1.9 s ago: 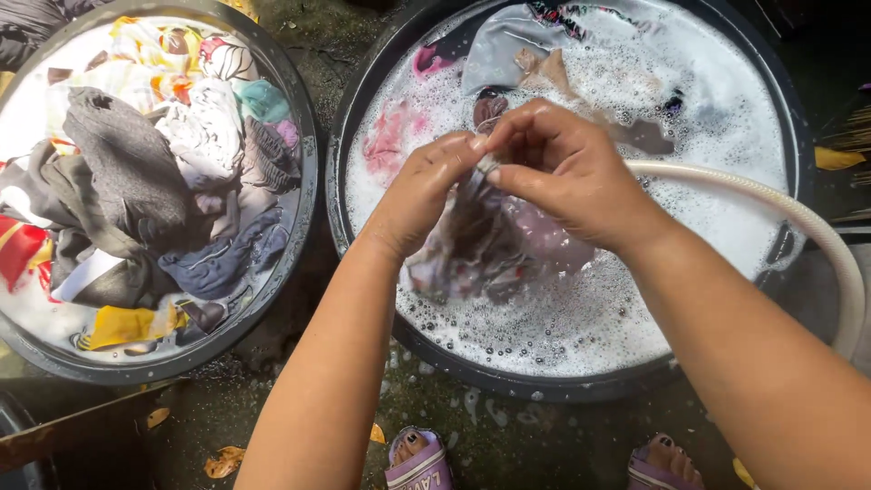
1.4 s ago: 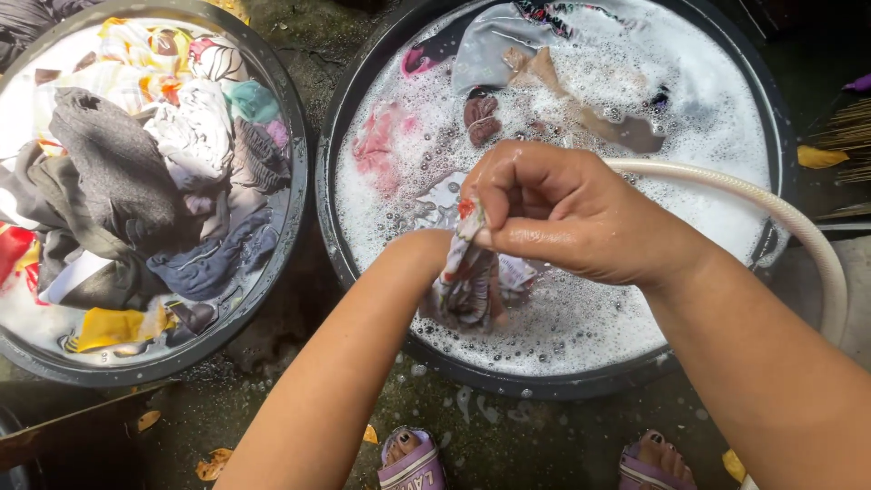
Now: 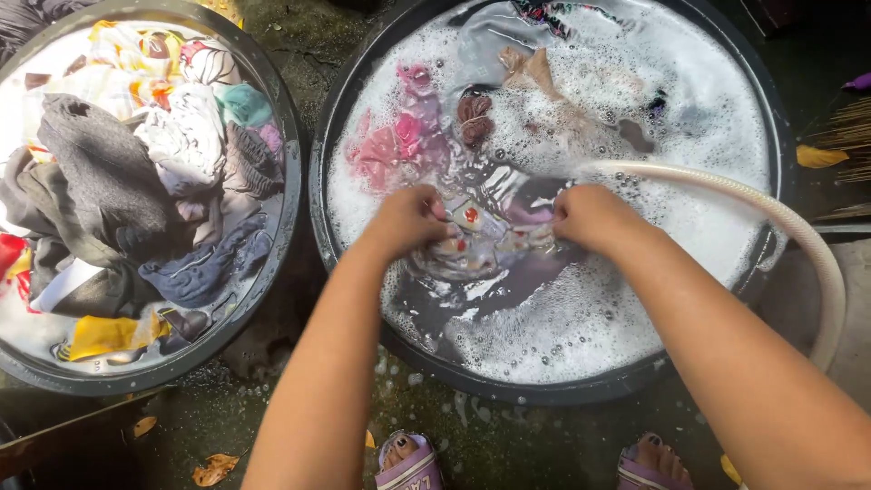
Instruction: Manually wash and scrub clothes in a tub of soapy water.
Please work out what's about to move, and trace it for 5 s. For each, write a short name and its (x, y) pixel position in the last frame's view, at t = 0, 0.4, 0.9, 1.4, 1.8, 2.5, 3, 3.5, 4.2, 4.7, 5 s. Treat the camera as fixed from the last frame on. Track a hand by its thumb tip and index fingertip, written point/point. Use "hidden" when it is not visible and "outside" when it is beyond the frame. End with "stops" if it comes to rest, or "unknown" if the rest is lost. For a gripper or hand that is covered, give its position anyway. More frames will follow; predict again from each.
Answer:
white garment with red-orange print: (483, 238) (470, 200) (469, 246) (437, 210) (331, 290) (413, 117) (456, 135) (462, 161) (496, 248) (66, 119) (96, 108)
small lilac garment: (533, 207) (533, 207) (533, 207) (533, 207) (533, 207) (533, 207) (533, 207) (533, 207) (533, 207) (533, 207) (477, 252)
left hand: (449, 236)/(434, 224) (368, 216)/(370, 203) (430, 274)/(433, 263) (343, 160)/(327, 149) (494, 130)/(529, 119) (446, 123)/(434, 85) (491, 151)/(439, 70) (477, 121)/(468, 142) (596, 312)/(615, 301) (64, 129)/(46, 129) (172, 166)/(127, 147)
right hand: (557, 235)/(560, 231) (573, 182)/(573, 176) (527, 257)/(521, 227) (562, 241)/(538, 181) (490, 189)/(483, 87) (612, 33)/(542, 22) (614, 54)/(545, 30) (589, 89)/(544, 92) (532, 265)/(526, 276) (511, 288)/(502, 240) (515, 251)/(499, 240)

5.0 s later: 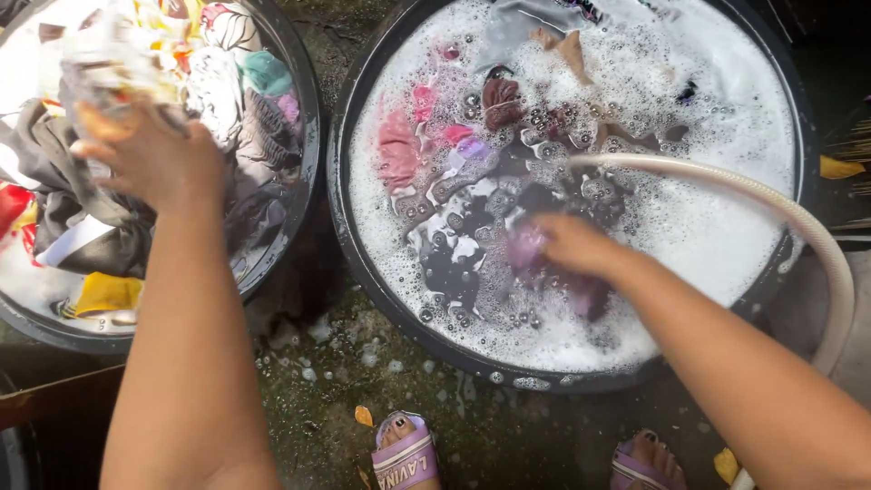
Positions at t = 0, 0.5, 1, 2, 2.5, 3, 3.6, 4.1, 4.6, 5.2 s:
white garment with red-orange print: (112, 65) (241, 114) stops
small lilac garment: (533, 248) (583, 107) (535, 84) (420, 125) (339, 153) (250, 201) (200, 191) stops
purple and pink tie-dye garment: (453, 133) (453, 133) (453, 133) (453, 133) (453, 133) (453, 133) (477, 157) hidden hidden hidden
left hand: (187, 135)/(140, 111) (524, 237)/(515, 103) (557, 130)/(506, 57) (584, 183)/(578, 184) (459, 127)/(450, 151) (244, 184)/(216, 173) (472, 214)/(468, 211) (486, 60)/(499, 18) (428, 113)/(421, 80) (387, 109)/(379, 49)
right hand: (538, 245)/(521, 232) (632, 51)/(601, 67) (642, 99)/(518, 97) (538, 101)/(544, 128) (541, 126)/(499, 136) (511, 189)/(504, 182) (519, 196)/(513, 189) (535, 161)/(532, 146) (623, 137)/(626, 143) (587, 149)/(582, 149)

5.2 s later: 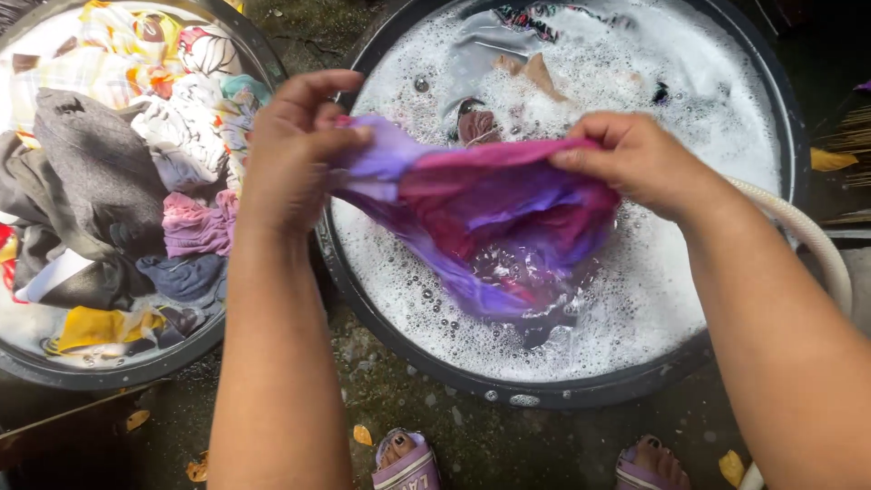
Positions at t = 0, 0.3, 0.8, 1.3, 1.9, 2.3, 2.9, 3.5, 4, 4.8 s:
purple and pink tie-dye garment: (490, 211) (487, 213) (478, 203) (496, 197) (499, 229) (484, 227) (489, 209) (514, 183) (496, 156) (485, 206)
left hand: (374, 143)/(365, 89) (409, 143)/(383, 121) (469, 268)/(447, 239) (419, 190)/(417, 187) (494, 318)/(492, 307) (439, 232)/(430, 194) (424, 240)/(417, 239) (423, 162)/(432, 159) (349, 160)/(360, 130) (448, 292)/(478, 245)
right hand: (562, 171)/(558, 171) (546, 145)/(548, 120) (550, 238)/(542, 224) (588, 161)/(587, 178) (557, 260)/(567, 255) (538, 220)/(528, 216) (558, 192)/(561, 186) (589, 153)/(608, 144) (650, 118)/(613, 99) (573, 243)/(560, 228)

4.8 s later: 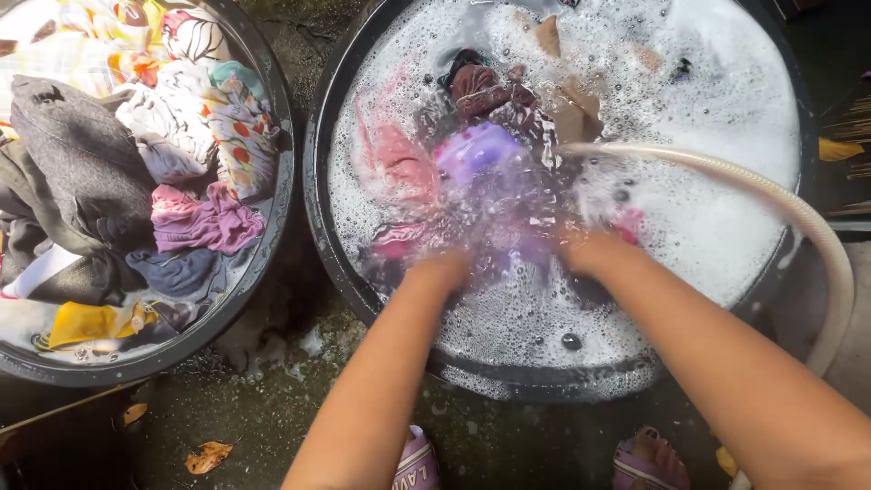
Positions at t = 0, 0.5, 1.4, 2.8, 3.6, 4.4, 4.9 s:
purple and pink tie-dye garment: (493, 197) (530, 149) (564, 89) (626, 28) (567, 89) (643, 249) outside
left hand: (446, 281)/(479, 230) (423, 107)/(455, 37) (496, 29)/outside (526, 108)/(459, 24) (439, 55)/(499, 53) (639, 264)/(654, 219) outside
right hand: (580, 231)/(567, 213) (666, 124)/(638, 29) (605, 138)/(614, 11) outside (669, 38)/outside (568, 143)/(536, 148) (556, 115)/(516, 135)

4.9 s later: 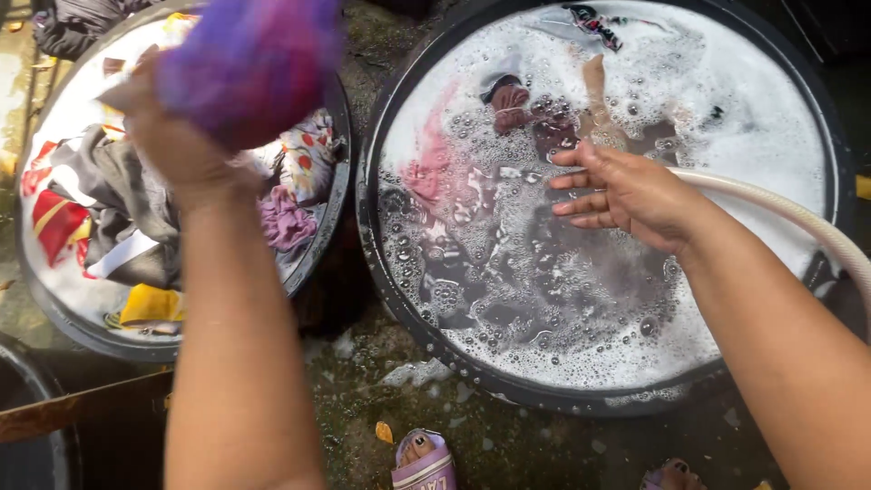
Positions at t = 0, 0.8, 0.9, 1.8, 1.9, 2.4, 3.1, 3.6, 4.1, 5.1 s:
purple and pink tie-dye garment: (252, 65) (256, 181) stops
salmon-pink garment: (426, 166) (448, 112) (455, 137) hidden hidden (530, 203) (551, 204) (467, 201) (530, 248) (611, 162)
left hand: (138, 66)/(171, 47) (454, 168)/(444, 118) (454, 194)/(459, 168) outside outside (499, 176)/(490, 162) (570, 162)/(556, 159) (177, 35)/(154, 38) (560, 204)/(563, 188) (586, 141)/(567, 104)
right hand: (593, 140)/(556, 159) (553, 188)/(545, 185) (554, 192)/(545, 190) (590, 168)/(593, 115) (634, 161)/(620, 115) (590, 180)/(589, 157) (575, 193)/(563, 204) (624, 159)/(609, 137) (530, 235)/(538, 177) (686, 145)/(607, 182)

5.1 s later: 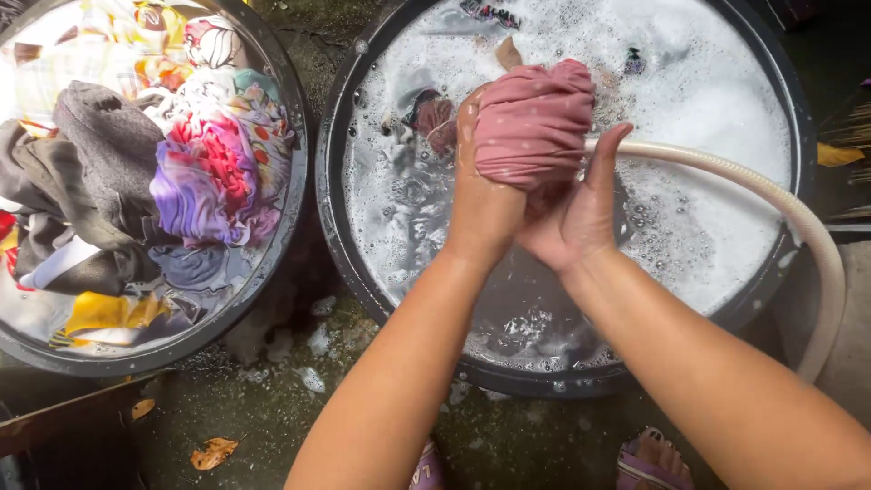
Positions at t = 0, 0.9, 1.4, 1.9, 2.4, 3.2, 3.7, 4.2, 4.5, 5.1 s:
salmon-pink garment: (533, 125) (543, 137) (535, 275) (161, 24) (77, 76) (145, 114) stops
tan garment: (509, 54) (509, 54) (509, 54) (509, 54) (509, 54) (560, 137) (534, 94) (539, 163) (536, 165) hidden
left hand: (533, 126)/(514, 93) (500, 116)/(493, 112) (657, 349)/(676, 351) (38, 27)/(21, 7) (167, 118)/(126, 83) (529, 206)/(528, 179) (518, 104)/(504, 57) (472, 108)/(516, 109) (515, 133)/(510, 136) (590, 309)/(603, 303)
right hand: (629, 130)/(562, 171) (571, 83)/(561, 81) (563, 279)/(548, 282) (495, 175)/(489, 166) (537, 255)/(538, 210) (610, 48)/(618, 73) (618, 76)/(512, 84) (536, 122)/(525, 107) (541, 108)/(524, 113) (512, 295)/(497, 306)

